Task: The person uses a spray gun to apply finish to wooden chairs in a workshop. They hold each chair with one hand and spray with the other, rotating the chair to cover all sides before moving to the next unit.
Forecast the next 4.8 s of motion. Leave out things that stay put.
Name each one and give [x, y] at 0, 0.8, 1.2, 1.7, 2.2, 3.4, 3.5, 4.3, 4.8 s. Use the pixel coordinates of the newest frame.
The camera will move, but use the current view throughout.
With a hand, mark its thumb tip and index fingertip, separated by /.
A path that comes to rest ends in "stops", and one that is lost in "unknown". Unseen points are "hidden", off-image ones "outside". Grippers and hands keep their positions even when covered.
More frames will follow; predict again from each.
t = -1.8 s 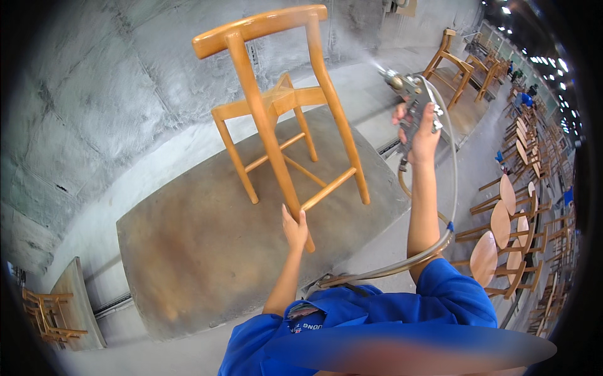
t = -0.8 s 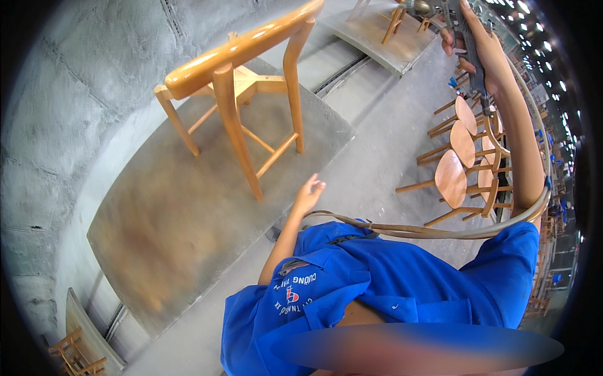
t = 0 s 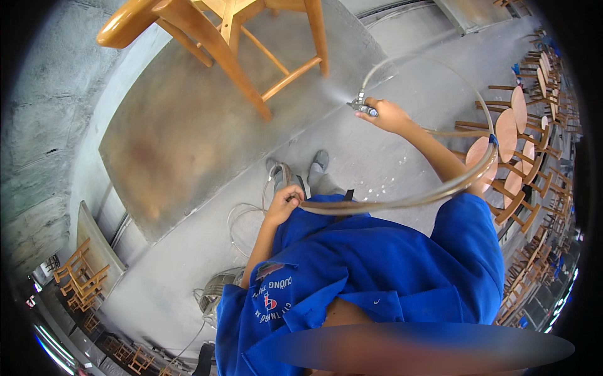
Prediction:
wooden chair frame: [234, 13] [234, 13] [234, 13] [234, 13] [234, 13] [213, 45] [218, 31] [207, 43] [207, 43]
metal spray gun: [364, 108] [334, 127] [327, 131] [350, 99] [383, 131] [447, 114] [474, 111] [370, 88] [352, 106]
translucent spray hoses: [396, 204] [346, 208] [332, 198] [329, 224] [331, 242] [403, 255] [414, 254] [358, 201] [351, 223]
left hand: [300, 201]/[301, 199] [275, 202]/[275, 205] [249, 197]/[258, 199] [249, 195]/[265, 191] [236, 172]/[238, 158] [320, 8]/outside [320, 16]/outside [272, 210]/[286, 208] [271, 214]/[278, 208]
right hand: [358, 112]/[369, 107] [343, 116]/[329, 127] [337, 120]/[322, 130] [369, 100]/[337, 100] [386, 138]/[369, 133] [454, 130]/[428, 114] [480, 130]/[450, 104] [381, 81]/[365, 87] [348, 105]/[343, 113]

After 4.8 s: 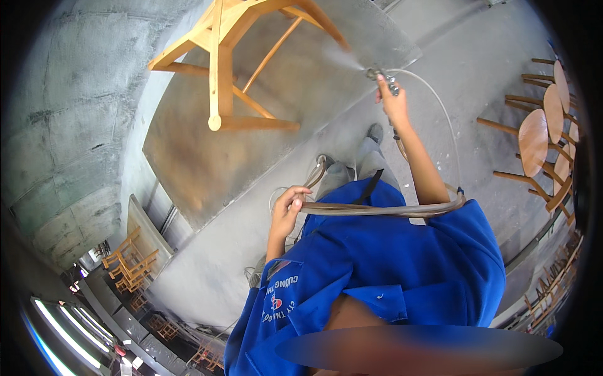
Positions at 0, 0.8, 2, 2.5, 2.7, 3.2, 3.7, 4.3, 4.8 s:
wooden chair frame: [222, 26] [222, 26] [222, 26] [222, 26] [222, 26] [228, 86] [225, 30] [227, 11] [228, 16]
metal spray gun: [384, 79] [352, 98] [324, 146] [370, 99] [382, 137] [387, 167] [435, 153] [426, 86] [423, 109]
translucent spray hoses: [386, 211] [366, 229] [340, 235] [337, 241] [328, 227] [351, 218] [372, 199] [391, 209] [415, 168]
left hand: [297, 200]/[307, 193] [291, 201]/[302, 195] [288, 209]/[304, 199] [275, 192]/[277, 178] [214, 133]/[210, 111] [288, 171]/[298, 151] [333, 17]/[325, 18] [196, 62]/[187, 57] [203, 77]/[191, 69]
right hand: [379, 77]/[376, 87] [348, 100]/[347, 111] [338, 141]/[315, 150] [372, 109]/[363, 102] [386, 146]/[376, 140] [387, 163]/[381, 175] [457, 156]/[426, 146] [453, 85]/[417, 82] [436, 102]/[417, 107]

